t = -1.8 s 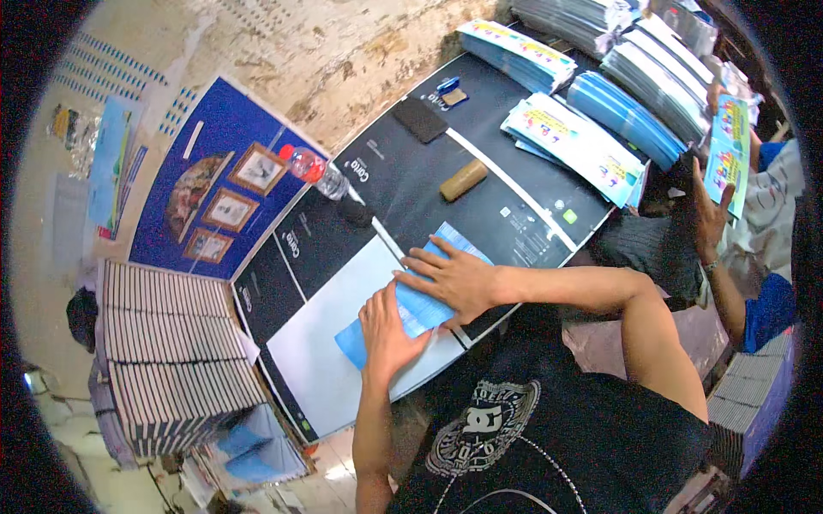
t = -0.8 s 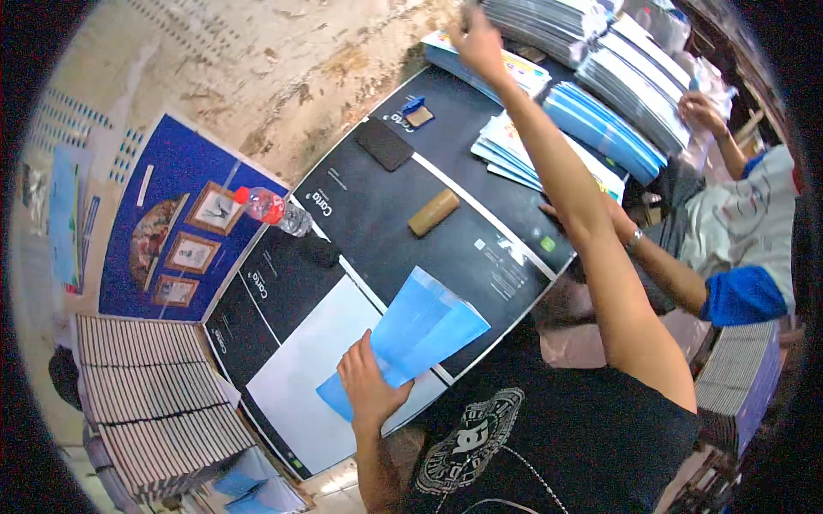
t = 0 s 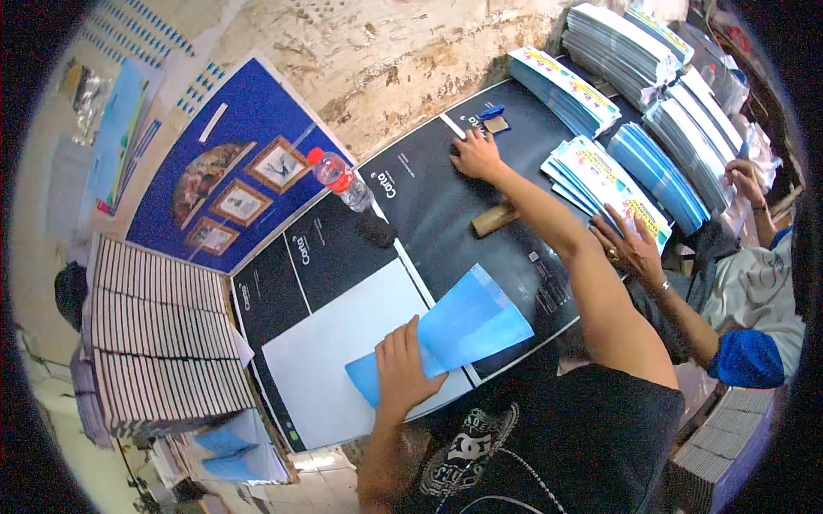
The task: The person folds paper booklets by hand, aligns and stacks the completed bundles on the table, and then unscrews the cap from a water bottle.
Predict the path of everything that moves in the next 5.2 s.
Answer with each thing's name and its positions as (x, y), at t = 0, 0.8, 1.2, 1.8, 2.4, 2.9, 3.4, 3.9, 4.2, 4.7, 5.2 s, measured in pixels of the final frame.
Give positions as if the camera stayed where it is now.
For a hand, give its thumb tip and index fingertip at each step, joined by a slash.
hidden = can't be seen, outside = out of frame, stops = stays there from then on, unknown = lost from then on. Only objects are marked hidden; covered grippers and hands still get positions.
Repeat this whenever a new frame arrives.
bundle of blue booklets: (440, 337) (432, 334) (437, 343) (436, 345) (416, 298) (429, 301) (417, 340) (425, 333) stops
left hand: (442, 366)/(414, 316) (434, 349)/(404, 299) (435, 342)/(422, 311) (442, 328)/(420, 306) (369, 311)/(360, 296) (426, 325)/(393, 295) (439, 344)/(412, 311) (446, 350)/(415, 307) (396, 389)/(358, 352) (399, 375)/(346, 358) (398, 383)/(348, 357)
right hand: (451, 160)/(456, 143) (474, 342)/(453, 316) (485, 356)/(460, 325) (481, 351)/(461, 332) (451, 333)/(448, 306) (443, 323)/(446, 298) (442, 340)/(419, 277) (498, 315)/(460, 266) (494, 306)/(477, 251) (492, 311)/(485, 264) (496, 315)/(491, 268)

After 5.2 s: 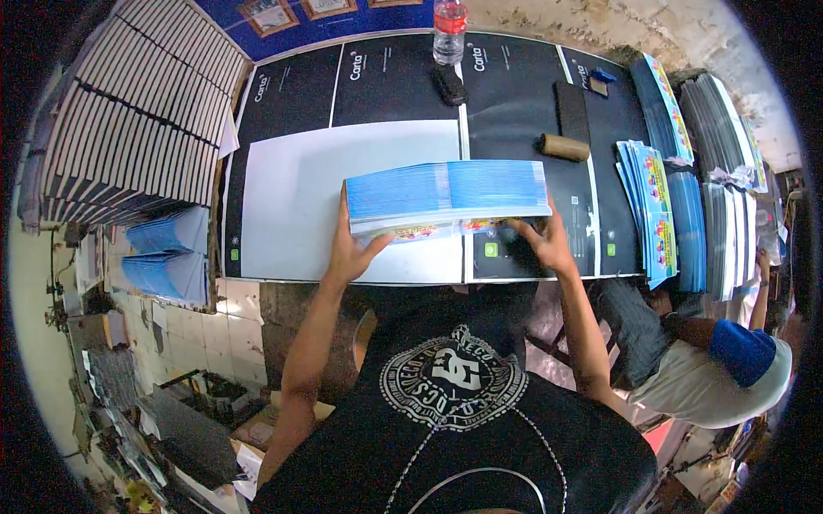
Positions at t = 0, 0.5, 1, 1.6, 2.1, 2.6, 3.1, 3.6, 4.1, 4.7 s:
bundle of blue booklets: (446, 199) (445, 200) (449, 175) (574, 14) (537, 48) (535, 54) (539, 45) stops
bundle of blue booklets: (163, 276) (163, 276) (163, 276) (163, 276) (163, 276) (163, 276) (163, 276) (163, 276) (178, 271) (160, 293)
left hand: (391, 236)/(351, 183) (388, 233)/(342, 176) (371, 187)/(343, 158) outside (500, 31)/(488, 30) (499, 41)/(485, 40) (517, 77)/(500, 53) (180, 333)/(190, 330) (163, 262)/(171, 279) (128, 284)/(130, 278)
right hand: (514, 225)/(532, 183) (513, 221)/(544, 173) (536, 200)/(551, 169) (624, 36)/(625, 35) (584, 50)/(588, 58) (577, 53)/(590, 61) (564, 45)/(546, 55) (587, 41)/(573, 44) (628, 147)/(637, 119) (570, 121)/(578, 90)

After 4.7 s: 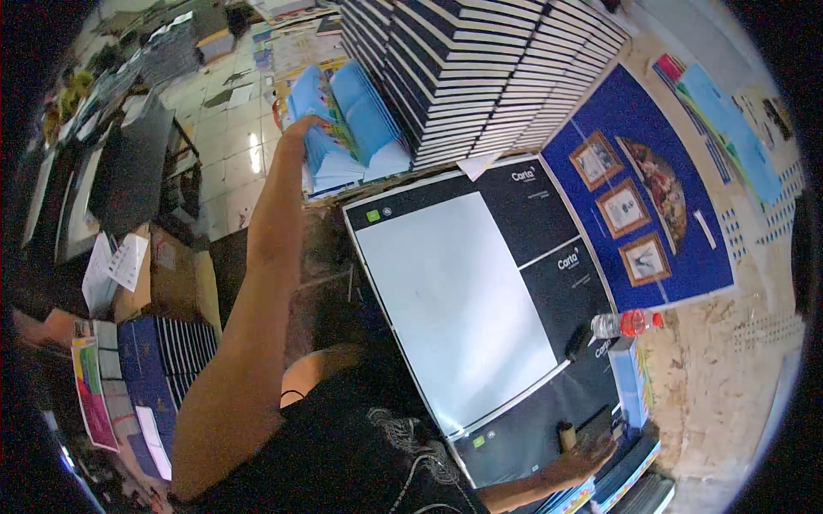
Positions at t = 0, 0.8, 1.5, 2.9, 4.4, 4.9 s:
bundle of blue booklets: (321, 128) (304, 151) (516, 360) (518, 377) (517, 353) (508, 360)
left hand: (322, 84)/(327, 84) (284, 201)/(289, 176) (496, 377)/(547, 348) unknown
right hand: (598, 450)/(619, 442) (540, 445)/(533, 419) (477, 408)/(504, 402) (561, 386)/(605, 369) (565, 398)/(604, 380) (510, 413)/(539, 394)

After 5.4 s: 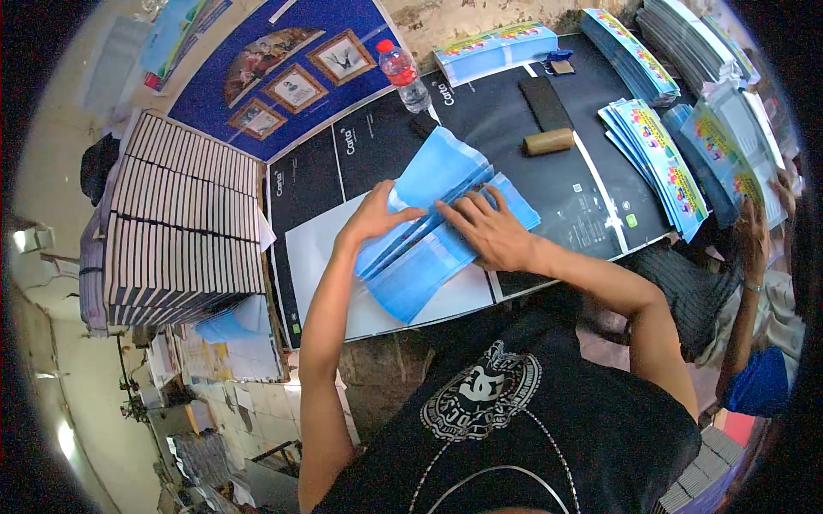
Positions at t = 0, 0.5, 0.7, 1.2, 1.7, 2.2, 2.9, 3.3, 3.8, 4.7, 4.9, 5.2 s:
bundle of blue booklets: (431, 227) (431, 227) (430, 228) (422, 226) (393, 186) (415, 196) (436, 228) (429, 234) (433, 209) (442, 221) (442, 225) (444, 232)
left hand: (424, 216)/(402, 190) (425, 219)/(402, 190) (426, 213)/(401, 190) (380, 199)/(353, 189) (368, 185)/(338, 180) (395, 184)/(358, 152) (447, 226)/(392, 172) (450, 222)/(391, 165) (451, 229)/(391, 165) (445, 255)/(426, 194) (446, 252)/(429, 197) (428, 264)/(414, 202)
right hand: (477, 252)/(445, 205) (473, 256)/(442, 206) (474, 253)/(443, 205) (493, 244)/(477, 220) (410, 205)/(408, 208) (437, 228)/(451, 250) (463, 225)/(474, 226) (434, 215)/(420, 161) (500, 136)/(498, 100) (514, 222)/(507, 141) (506, 225)/(501, 137) (505, 223)/(502, 166)

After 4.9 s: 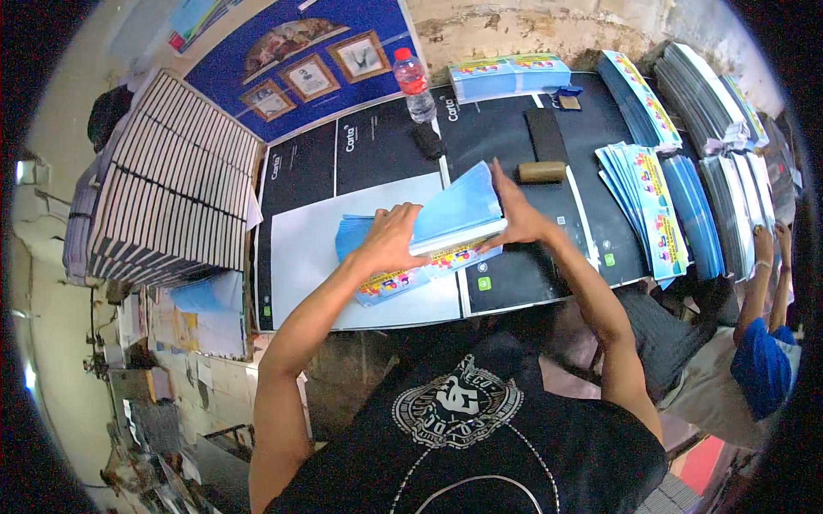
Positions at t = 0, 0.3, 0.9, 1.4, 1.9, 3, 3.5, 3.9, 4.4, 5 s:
bundle of blue booklets: (424, 234) (425, 241) (427, 243) (423, 219) (429, 223) (407, 219) (430, 221) (423, 229) stops
left hand: (424, 261)/(417, 205) (405, 269)/(401, 207) (385, 287)/(344, 237) (384, 259)/(354, 224) (392, 265)/(357, 230) (392, 269)/(362, 229) (394, 263)/(367, 234) (385, 261)/(363, 238) (382, 268)/(371, 253) (381, 267)/(369, 255)
right hand: (487, 245)/(497, 160) (486, 243)/(493, 189) (497, 258)/(498, 211) (491, 226)/(498, 187) (499, 240)/(504, 194) (353, 231)/(347, 174) (492, 123)/(478, 146) (495, 254)/(499, 178) (481, 235)/(488, 186) (483, 236)/(488, 202)

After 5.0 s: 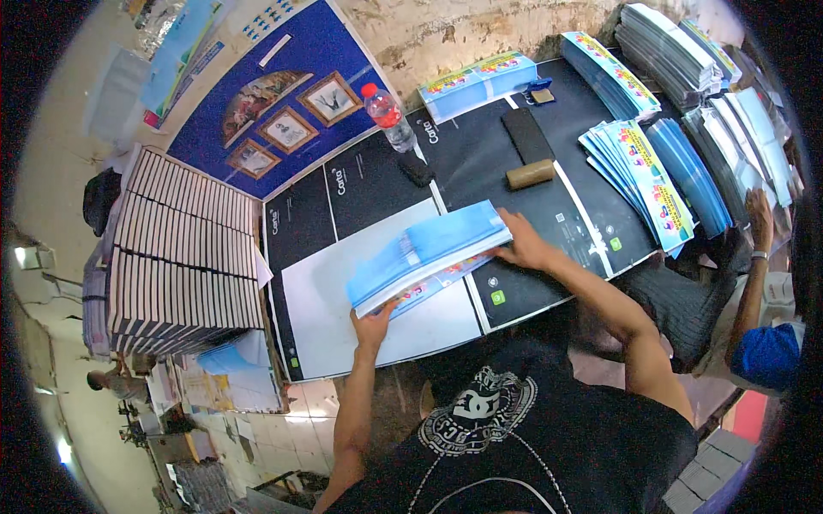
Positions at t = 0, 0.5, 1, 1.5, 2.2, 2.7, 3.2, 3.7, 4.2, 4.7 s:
bundle of blue booklets: (428, 257) (460, 122) (475, 65) (470, 82) (474, 68) (465, 63) (464, 65) (469, 64) (470, 64) (453, 42)
left hand: (397, 302)/(383, 292) (403, 188)/(382, 175) (439, 65)/(435, 74) (417, 82)/(432, 92) (413, 88)/(413, 97) (406, 83)/(400, 90) (420, 53)/(450, 56) (427, 52)/(445, 69) (426, 54)/(447, 74) (434, 61)/(448, 77)
right hand: (488, 252)/(486, 218) (546, 126)/(547, 79) (512, 48)/(526, 56) (504, 66)/(521, 73) (548, 41)/(538, 48) (477, 69)/(470, 77) (472, 44)/(454, 61) (482, 33)/(480, 49) (461, 57)/(484, 73) (450, 27)/(465, 44)

